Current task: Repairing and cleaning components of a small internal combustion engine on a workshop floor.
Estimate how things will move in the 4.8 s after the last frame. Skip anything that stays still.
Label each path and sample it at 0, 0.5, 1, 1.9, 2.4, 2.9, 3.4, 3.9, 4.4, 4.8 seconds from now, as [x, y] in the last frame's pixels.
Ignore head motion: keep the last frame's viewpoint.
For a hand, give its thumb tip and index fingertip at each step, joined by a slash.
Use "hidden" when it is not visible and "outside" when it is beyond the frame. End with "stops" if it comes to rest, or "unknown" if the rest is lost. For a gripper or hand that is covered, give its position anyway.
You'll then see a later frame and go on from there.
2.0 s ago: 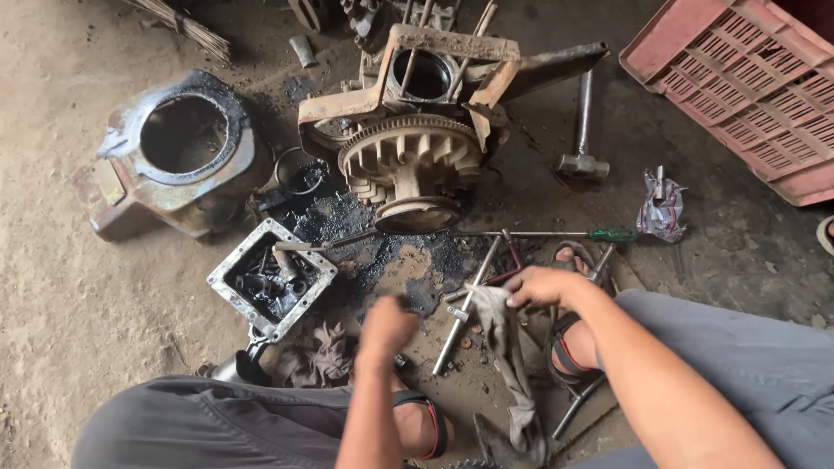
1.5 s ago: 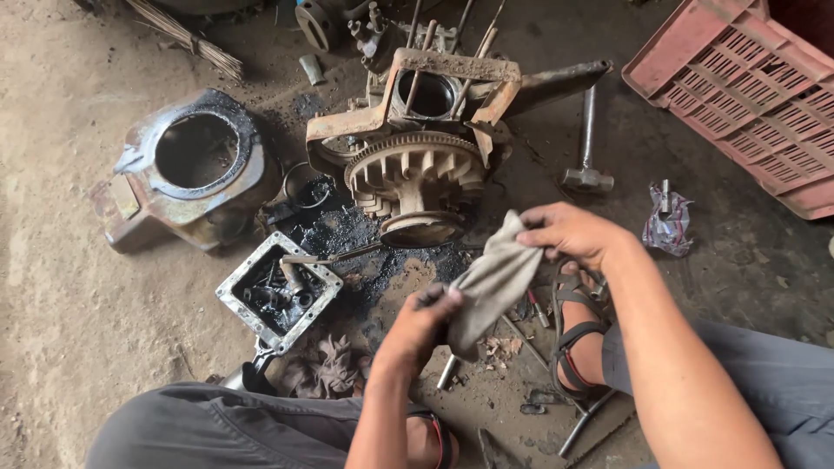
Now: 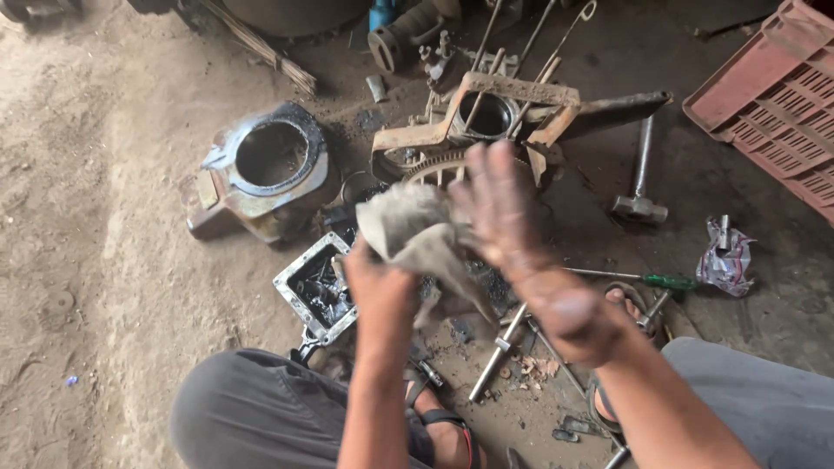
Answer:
grey cloth rag: [417, 234] [480, 238] [381, 197] [327, 209] [397, 231] [386, 206] [385, 247] [394, 280] [455, 265] [406, 302]
left hand: [436, 237]/[422, 209] [421, 181]/[439, 193] [396, 190]/[404, 192] [303, 173]/[335, 185] [381, 191]/[404, 202] [381, 208]/[393, 189] [423, 281]/[382, 225] [452, 265]/[435, 255] [490, 396]/[456, 252] [465, 379]/[428, 351]
right hand: [595, 283]/[507, 144] [428, 357]/[414, 191] [464, 313]/[431, 178] [414, 355]/[395, 206] [437, 320]/[427, 286] [384, 189]/[429, 173] [417, 282]/[395, 209] [458, 221]/[445, 265] [505, 203]/[421, 221] [431, 239]/[419, 260]

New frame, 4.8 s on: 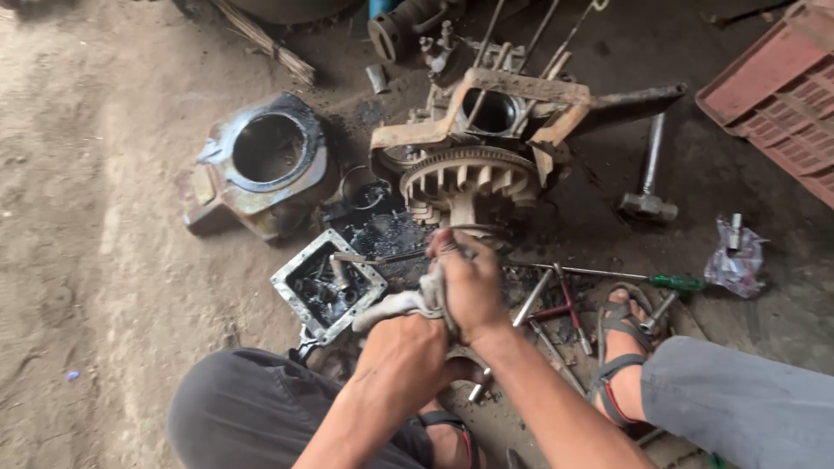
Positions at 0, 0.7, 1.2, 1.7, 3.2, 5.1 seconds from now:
grey cloth rag: [414, 300] [446, 288] [393, 315] [453, 288] [424, 259] hidden
left hand: [476, 379]/[437, 349] [476, 408]/[450, 323] [488, 382]/[429, 275] [306, 377]/[361, 257] [275, 319]/[318, 214] unknown
right hand: [441, 235]/[428, 256] [449, 250]/[447, 259] [451, 232]/[433, 258] [487, 212]/[468, 221] [474, 282]/[423, 255] [448, 376]/[443, 346]

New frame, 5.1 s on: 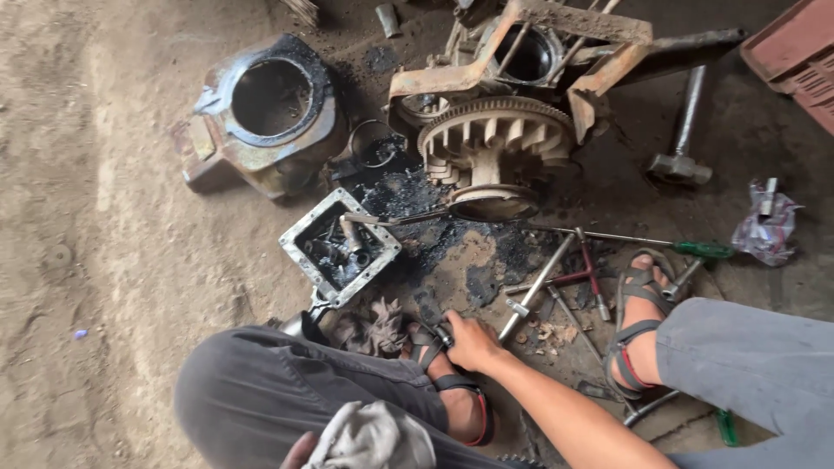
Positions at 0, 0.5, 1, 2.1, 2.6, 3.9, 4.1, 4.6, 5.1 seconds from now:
grey cloth rag: hidden hidden [373, 416] [332, 293] [294, 315] [287, 311] [246, 304] [322, 277] [232, 388]
chrome deep socket: [443, 335] [438, 331] [415, 314] hidden hidden [369, 314] [386, 295] [375, 300] [365, 303]
right hand: [452, 348]/[446, 319] [438, 346]/[439, 330] [419, 316]/[417, 311] [378, 366]/[350, 317] [344, 365]/[372, 341] [360, 350]/[358, 324] [387, 313]/[368, 304] [368, 332]/[369, 319] [372, 325]/[364, 298]

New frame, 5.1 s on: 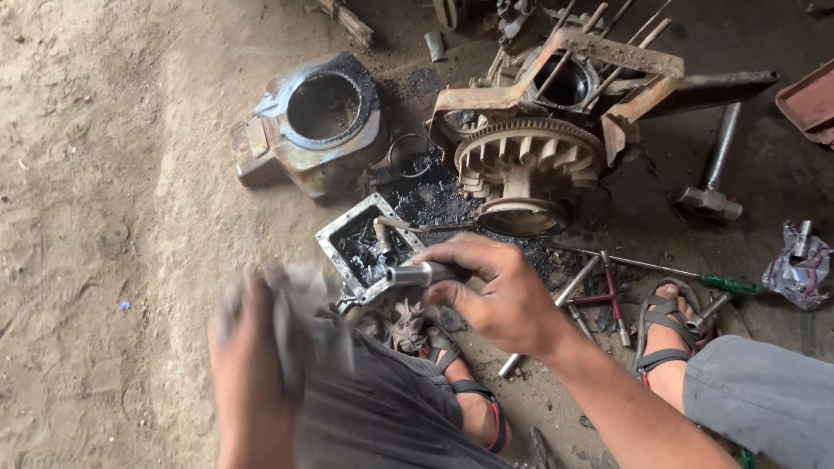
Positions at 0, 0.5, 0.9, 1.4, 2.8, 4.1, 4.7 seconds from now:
grey cloth rag: [302, 326] [409, 402] stops
chrome deep socket: [417, 275] [351, 402] [340, 387] [427, 297] hidden hidden [432, 243]
chrome socket extension bar: [710, 310] [710, 310] [710, 310] [710, 310] [710, 310] [710, 310] [746, 296]
steel sliding T-handle bar: [560, 301] [560, 301] [560, 301] [548, 314] [621, 328] [559, 342] [559, 342]
left hand: [257, 289]/[280, 284] [354, 417]/[312, 377] [341, 401]/[333, 383] [410, 287]/[414, 284] [449, 244]/[448, 254] [500, 254]/[492, 263] [447, 262]/[453, 239]
right hand: [422, 295]/[416, 272] [375, 408]/[356, 387] [497, 281]/[506, 280] [529, 318]/[545, 315] [578, 310]/[578, 324] [637, 344]/[632, 337] [721, 322]/[737, 336]

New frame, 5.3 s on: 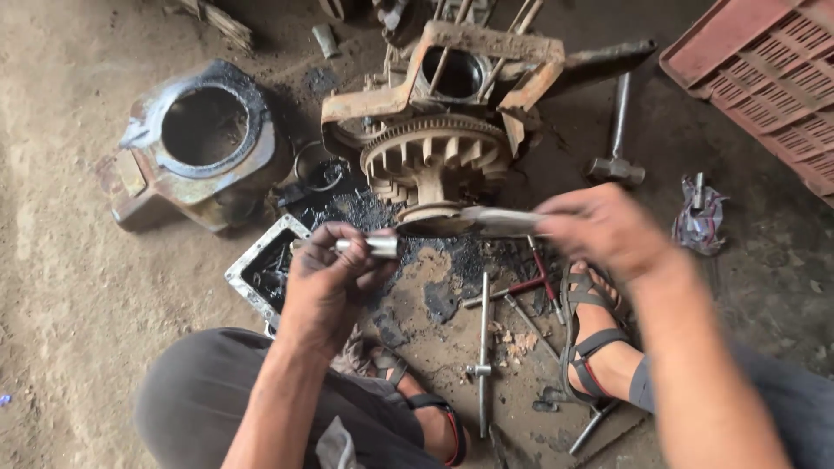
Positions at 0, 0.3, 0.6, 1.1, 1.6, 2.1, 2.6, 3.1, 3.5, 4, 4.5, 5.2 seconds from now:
chrome deep socket: [369, 246] [361, 248] [346, 271] [312, 264] [297, 269] [320, 260] [264, 235] [228, 227] [237, 211] [241, 201] [332, 172] [467, 215]
chrome socket extension bar: [511, 220] [419, 259] [380, 316] [339, 303] [349, 305] [365, 303] [313, 280] [285, 278] [272, 284] [274, 265] [374, 248] [485, 271]
steel sliding T-handle bar: [483, 352] [483, 352] [483, 352] [483, 352] [483, 352] [483, 330] [439, 280] [380, 279] [347, 286] [300, 281] [463, 279] [466, 326]
left hand: [359, 241]/[356, 236] [358, 242]/[359, 243] [345, 235]/[352, 247] [256, 227]/[293, 240] [255, 233]/[287, 255] [355, 256]/[361, 272] [251, 235]/[289, 240] [210, 234]/[261, 225] [220, 222]/[274, 216] [227, 214]/[278, 210] [362, 191]/[372, 192] [442, 328]/[433, 329]
right hand: [549, 231]/[537, 234] [468, 268]/[460, 256] [414, 331]/[413, 328] [380, 319]/[377, 324] [448, 274]/[452, 293] [478, 336]/[487, 334] [457, 255]/[452, 250] [398, 275]/[407, 259] [406, 266]/[403, 263] [377, 244]/[385, 243] [440, 250]/[419, 235] [485, 291]/[464, 285]

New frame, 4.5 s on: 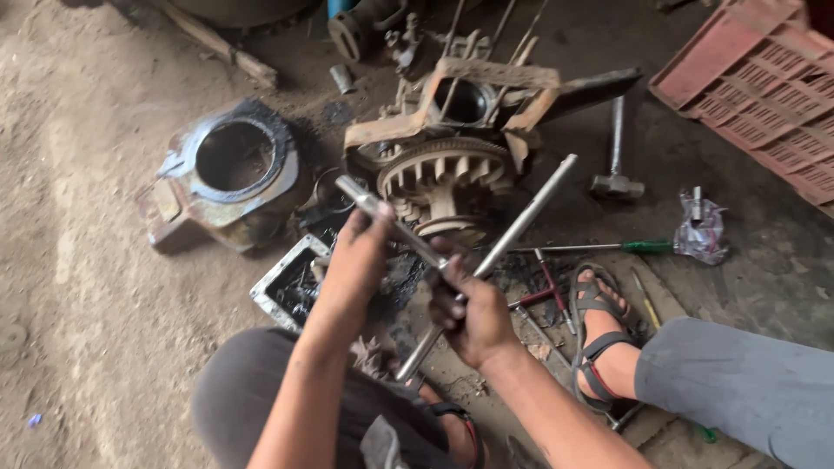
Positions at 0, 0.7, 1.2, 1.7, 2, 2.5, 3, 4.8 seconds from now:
chrome deep socket: [357, 194] [474, 235] [447, 252] [448, 247] [446, 247] [439, 248] [441, 247] hidden
chrome socket extension bar: [417, 241] [477, 288] [459, 294] [459, 284] [457, 284] [451, 285] [450, 289] hidden
steel sliding T-handle bar: [486, 267] [486, 328] [478, 319] [479, 307] [482, 305] [472, 309] [477, 306] [479, 329]
left hand: [384, 210]/[390, 212] [454, 341]/[445, 343] [437, 343]/[429, 342] [439, 340]/[435, 338] [440, 341]/[438, 337] [433, 343]/[429, 340] [416, 341]/[420, 334] unknown
right hand: [454, 261]/[434, 249] [492, 307]/[472, 302] [470, 305]/[457, 304] [464, 296]/[455, 294] [464, 297]/[453, 294] [456, 297]/[445, 295] [455, 297]/[444, 291] [474, 375]/[473, 363]

